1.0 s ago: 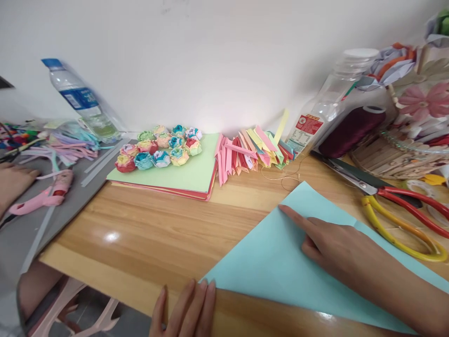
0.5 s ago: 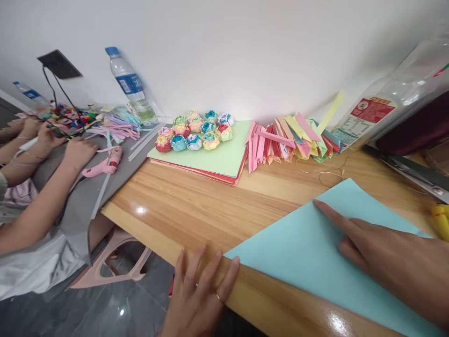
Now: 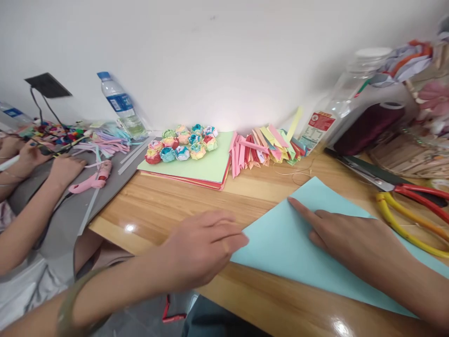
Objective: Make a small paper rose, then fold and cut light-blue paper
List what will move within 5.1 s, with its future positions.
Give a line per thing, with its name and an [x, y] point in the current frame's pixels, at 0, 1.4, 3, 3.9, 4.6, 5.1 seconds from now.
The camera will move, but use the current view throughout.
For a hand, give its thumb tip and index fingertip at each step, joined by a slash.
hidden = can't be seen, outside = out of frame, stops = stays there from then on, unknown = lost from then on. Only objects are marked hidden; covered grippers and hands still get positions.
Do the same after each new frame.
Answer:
light-blue paper sheet: [319, 248] [345, 251] [314, 253] [294, 275] outside outside
left hand: [231, 246]/[247, 240] [265, 228]/[282, 210] [268, 242]/[286, 211] [279, 256]/[282, 220] unknown

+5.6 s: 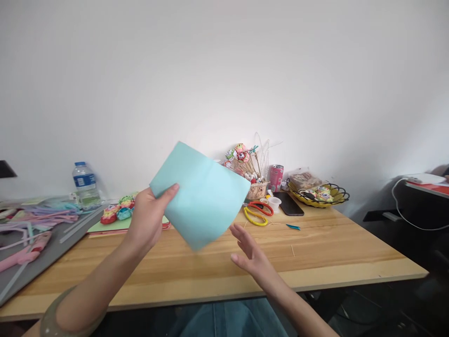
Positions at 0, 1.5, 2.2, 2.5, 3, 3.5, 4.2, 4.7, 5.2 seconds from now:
light-blue paper sheet: [200, 195] [201, 200] [236, 183] [228, 268] [221, 260] [221, 266] [226, 258] [224, 260] [229, 248]
left hand: [180, 187]/[179, 182] [186, 193]/[194, 190] [197, 207]/[201, 204] [196, 255]/[205, 257] [192, 228]/[206, 227] [211, 234]/[207, 219] [204, 234]/[195, 214] [194, 233]/[201, 223] [199, 233]/[207, 229]
right hand: [231, 255]/[231, 225] [218, 214]/[218, 216] [245, 197]/[247, 189] [248, 247]/[242, 246] [228, 248]/[220, 231] [222, 259]/[212, 230] [235, 257]/[224, 226] [250, 252]/[238, 226] [273, 263]/[258, 235]

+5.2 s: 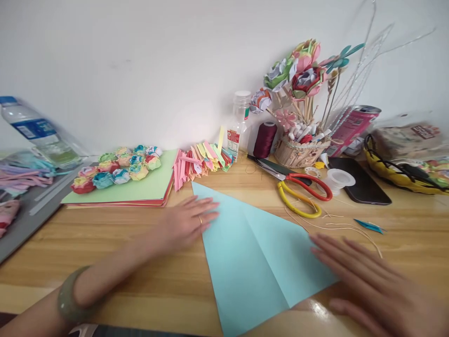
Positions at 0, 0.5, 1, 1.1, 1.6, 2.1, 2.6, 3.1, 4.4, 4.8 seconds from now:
light-blue paper sheet: [256, 257] [244, 280] [238, 260] [239, 260] [231, 251] [231, 247] [229, 246] [229, 248] [228, 244] [227, 244]
left hand: [208, 225]/[220, 215] outside/[220, 281] [198, 284]/[198, 300] [199, 277]/[193, 305] [204, 285]/[194, 308] [204, 284]/[179, 319] [202, 289]/[197, 295] [204, 288]/[203, 289] [202, 281]/[222, 266] [203, 285]/[220, 273]
right hand: [333, 293]/[316, 249] outside/[278, 281] [311, 333]/[287, 265] [311, 296]/[290, 261] [277, 236]/[278, 226] [291, 244]/[277, 207] [283, 239]/[273, 213] [281, 239]/[271, 216] [289, 245]/[276, 236] [261, 324]/[236, 278]

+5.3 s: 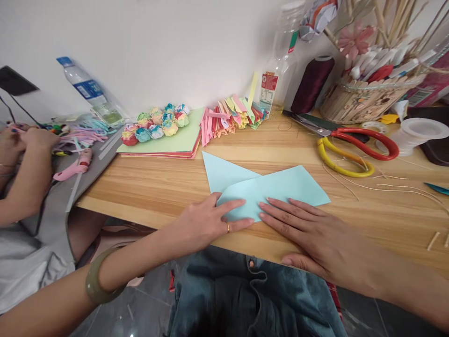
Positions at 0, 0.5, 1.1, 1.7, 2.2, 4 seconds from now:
light-blue paper sheet: [253, 192] [252, 195] [252, 199] [256, 212] [241, 210] [254, 196]
dark green utility knife: [316, 122] [316, 122] [316, 122] [316, 122] [312, 123] [296, 290]
left hand: [221, 222]/[254, 222] [204, 229]/[234, 224] [188, 229]/[217, 235] [277, 239]/[298, 220] [273, 208]/[286, 183] [283, 188]/[278, 162]

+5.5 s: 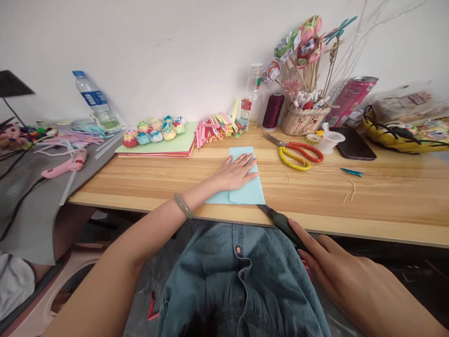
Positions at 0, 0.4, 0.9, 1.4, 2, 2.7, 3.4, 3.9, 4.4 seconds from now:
light-blue paper strip: hidden hidden hidden hidden hidden hidden [248, 191] [329, 190] outside
dark green utility knife: hidden [286, 222] [282, 210] [278, 196] [273, 182] [266, 159] [273, 156] stops

